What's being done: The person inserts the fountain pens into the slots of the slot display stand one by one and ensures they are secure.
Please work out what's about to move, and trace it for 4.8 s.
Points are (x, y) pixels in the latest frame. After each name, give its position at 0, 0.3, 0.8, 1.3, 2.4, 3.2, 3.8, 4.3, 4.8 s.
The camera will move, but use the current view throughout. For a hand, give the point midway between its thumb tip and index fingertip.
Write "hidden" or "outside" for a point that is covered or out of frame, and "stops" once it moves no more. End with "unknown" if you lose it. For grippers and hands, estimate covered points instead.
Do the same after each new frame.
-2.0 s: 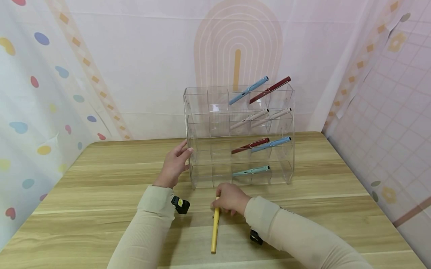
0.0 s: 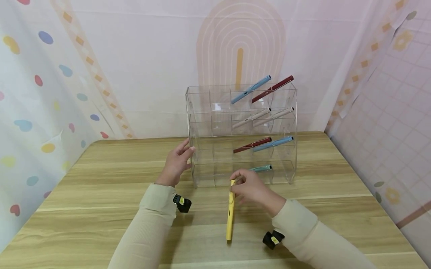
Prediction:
yellow fountain pen: (231, 211) (237, 204) (250, 192) (268, 181) (293, 163) (283, 161) (278, 164) (274, 169) (274, 169)
right hand: (220, 184) (228, 178) (245, 168) (267, 159) (298, 151) (286, 154) (278, 160) (274, 163) (274, 164)

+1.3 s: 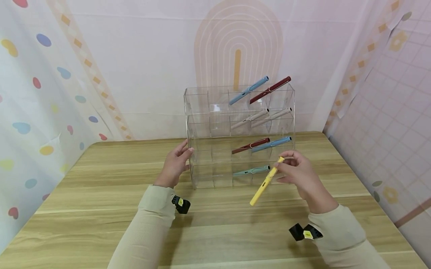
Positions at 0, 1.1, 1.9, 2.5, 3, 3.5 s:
yellow fountain pen: (267, 182) (291, 163) (282, 161) (276, 165) (273, 169) (272, 170)
right hand: (266, 160) (296, 151) (285, 154) (277, 160) (273, 163) (272, 165)

